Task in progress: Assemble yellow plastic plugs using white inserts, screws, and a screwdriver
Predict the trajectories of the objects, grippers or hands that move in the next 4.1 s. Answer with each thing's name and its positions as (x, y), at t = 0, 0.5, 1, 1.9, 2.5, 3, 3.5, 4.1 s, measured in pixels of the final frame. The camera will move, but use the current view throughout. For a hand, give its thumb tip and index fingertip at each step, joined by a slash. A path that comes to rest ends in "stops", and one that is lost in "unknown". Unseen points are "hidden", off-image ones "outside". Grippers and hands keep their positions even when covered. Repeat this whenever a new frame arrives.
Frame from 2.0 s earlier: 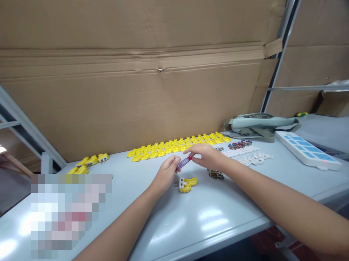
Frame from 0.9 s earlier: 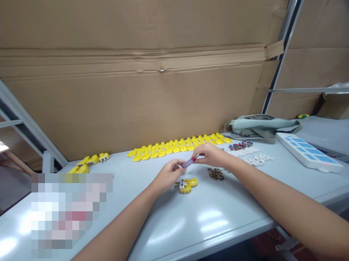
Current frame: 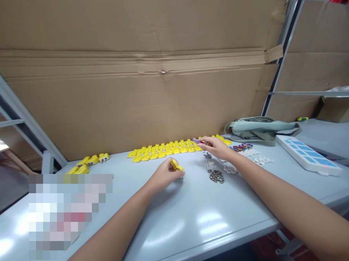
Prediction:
purple and red handled screwdriver: (198, 141) (190, 167) (192, 168) (195, 161) (195, 163) (194, 164) stops
yellow plug shell: (177, 166) (179, 175) (185, 171) (163, 172) (141, 163) (135, 162) (131, 161) (127, 162)
left hand: (185, 174)/(180, 170) (186, 163)/(183, 169) (186, 162)/(185, 173) (169, 180)/(168, 171) (140, 167)/(142, 164) (130, 164)/(130, 165) (129, 168)/(132, 164) (123, 166)/(127, 162)
right hand: (199, 146)/(197, 145) (185, 171)/(194, 172) (185, 171)/(197, 170) (189, 165)/(196, 165) (189, 167)/(198, 167) (189, 168)/(198, 167) stops

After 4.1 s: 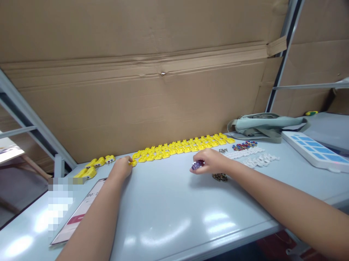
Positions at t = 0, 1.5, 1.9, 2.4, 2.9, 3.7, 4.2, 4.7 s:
purple and red handled screwdriver: (197, 165) (193, 168) (194, 166) (196, 164) (190, 170) stops
white plug insert: hidden (187, 169) (188, 171) (188, 168) (186, 163) (189, 161) (187, 164) (186, 164)
left hand: (128, 167)/(132, 163) (189, 172)/(191, 165) (189, 172)/(192, 167) (191, 175)/(187, 167) (189, 165)/(185, 157) (190, 163)/(190, 165) (193, 168)/(194, 168) (192, 168)/(194, 171)
right hand: (193, 170)/(202, 168) (192, 175)/(187, 168) (193, 176)/(186, 169) (196, 170)/(190, 166) (188, 172)/(179, 165) (186, 173)/(186, 165) (188, 173)/(189, 171) (190, 173)/(185, 168)

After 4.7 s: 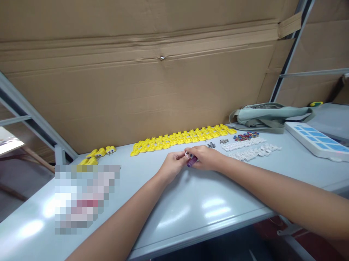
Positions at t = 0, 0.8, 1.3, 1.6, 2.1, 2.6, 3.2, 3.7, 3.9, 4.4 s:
purple and red handled screwdriver: (192, 161) (194, 160) (196, 163) (197, 163) (201, 154) (197, 155) (225, 138) (246, 125) (253, 121) hidden
white plug insert: (187, 154) (189, 152) (189, 153) (189, 154) (196, 163) (196, 168) (196, 168) (197, 168) (197, 168) (187, 165)
small white insert cap: hidden hidden hidden hidden (184, 161) (185, 155) (254, 127) (264, 137) hidden hidden
metal pin with red part: hidden hidden hidden hidden hidden (193, 169) (193, 169) (195, 169) (196, 169) (183, 167)
metal pin with blue part: hidden hidden hidden hidden hidden (194, 166) (194, 166) (195, 165) (195, 165) (183, 164)
left hand: (193, 157)/(194, 160) (192, 154)/(192, 152) (195, 154)/(196, 158) (195, 156)/(196, 161) (184, 160)/(186, 158) (186, 156)/(184, 151) (187, 161)/(188, 158) (197, 172)/(197, 162) (198, 173)/(201, 166) (186, 173)/(188, 164)
right hand: (191, 163)/(186, 158) (190, 161)/(184, 153) (191, 161)/(186, 154) (193, 161)/(186, 156) (197, 161)/(193, 165) (195, 159)/(184, 151) (253, 127)/(263, 128) (262, 130)/(273, 132) (248, 123)/(250, 125) (189, 160)/(187, 163)

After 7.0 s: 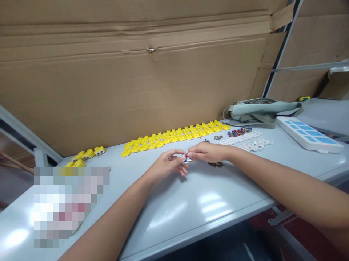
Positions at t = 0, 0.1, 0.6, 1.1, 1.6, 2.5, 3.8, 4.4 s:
white plug insert: (185, 159) (185, 161) (189, 170) hidden hidden (185, 170) (182, 166) (189, 170)
metal pin with red part: (187, 154) (186, 156) (207, 153) (206, 154) (242, 125) hidden hidden hidden
metal pin with blue part: (186, 162) (186, 164) (191, 174) hidden hidden (188, 171) hidden (212, 152)
left hand: (189, 158)/(188, 157) (190, 160)/(189, 160) (190, 167)/(193, 165) (205, 157)/(206, 162) (204, 157)/(205, 160) (194, 177)/(188, 172) (190, 172)/(183, 172) (193, 174)/(192, 171)
right hand: (189, 158)/(196, 163) (189, 158)/(197, 163) (208, 154)/(212, 159) (208, 155)/(208, 160) (242, 124)/(245, 127) (196, 180)/(190, 174) (194, 168)/(190, 174) (217, 153)/(211, 155)

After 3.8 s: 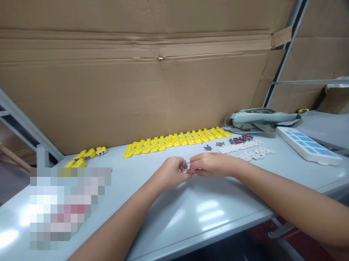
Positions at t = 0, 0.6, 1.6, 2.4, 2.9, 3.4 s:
purple and red handled screwdriver: (187, 162) (189, 162) (194, 162) (182, 163) stops
white plug insert: (184, 170) (192, 174) (193, 171) (243, 124) (271, 144) hidden
metal pin with blue part: hidden (214, 158) (249, 134) hidden hidden hidden
left hand: (193, 176)/(186, 176) (195, 179)/(194, 176) (194, 176)/(197, 170) (181, 158)/(181, 149) (175, 175)/(170, 163) (175, 170)/(174, 161)
right hand: (197, 173)/(192, 179) (219, 159)/(213, 161) (249, 132)/(248, 132) (237, 131)/(240, 129) (274, 143)/(271, 144) unknown

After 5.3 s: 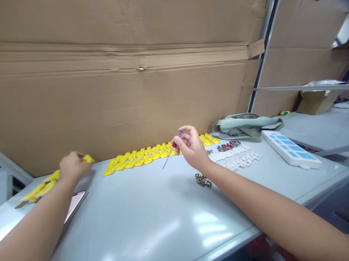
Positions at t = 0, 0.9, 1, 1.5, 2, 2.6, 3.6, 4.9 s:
purple and red handled screwdriver: (176, 141) (173, 158) (172, 160) (171, 162) (169, 163) (169, 165) (171, 161) (170, 160)
right hand: (176, 138)/(181, 133) (168, 165)/(171, 150) (167, 167)/(169, 152) (162, 160)/(176, 155) (160, 162)/(172, 156) (162, 175)/(171, 167) (170, 167)/(172, 168) (165, 167)/(167, 152)

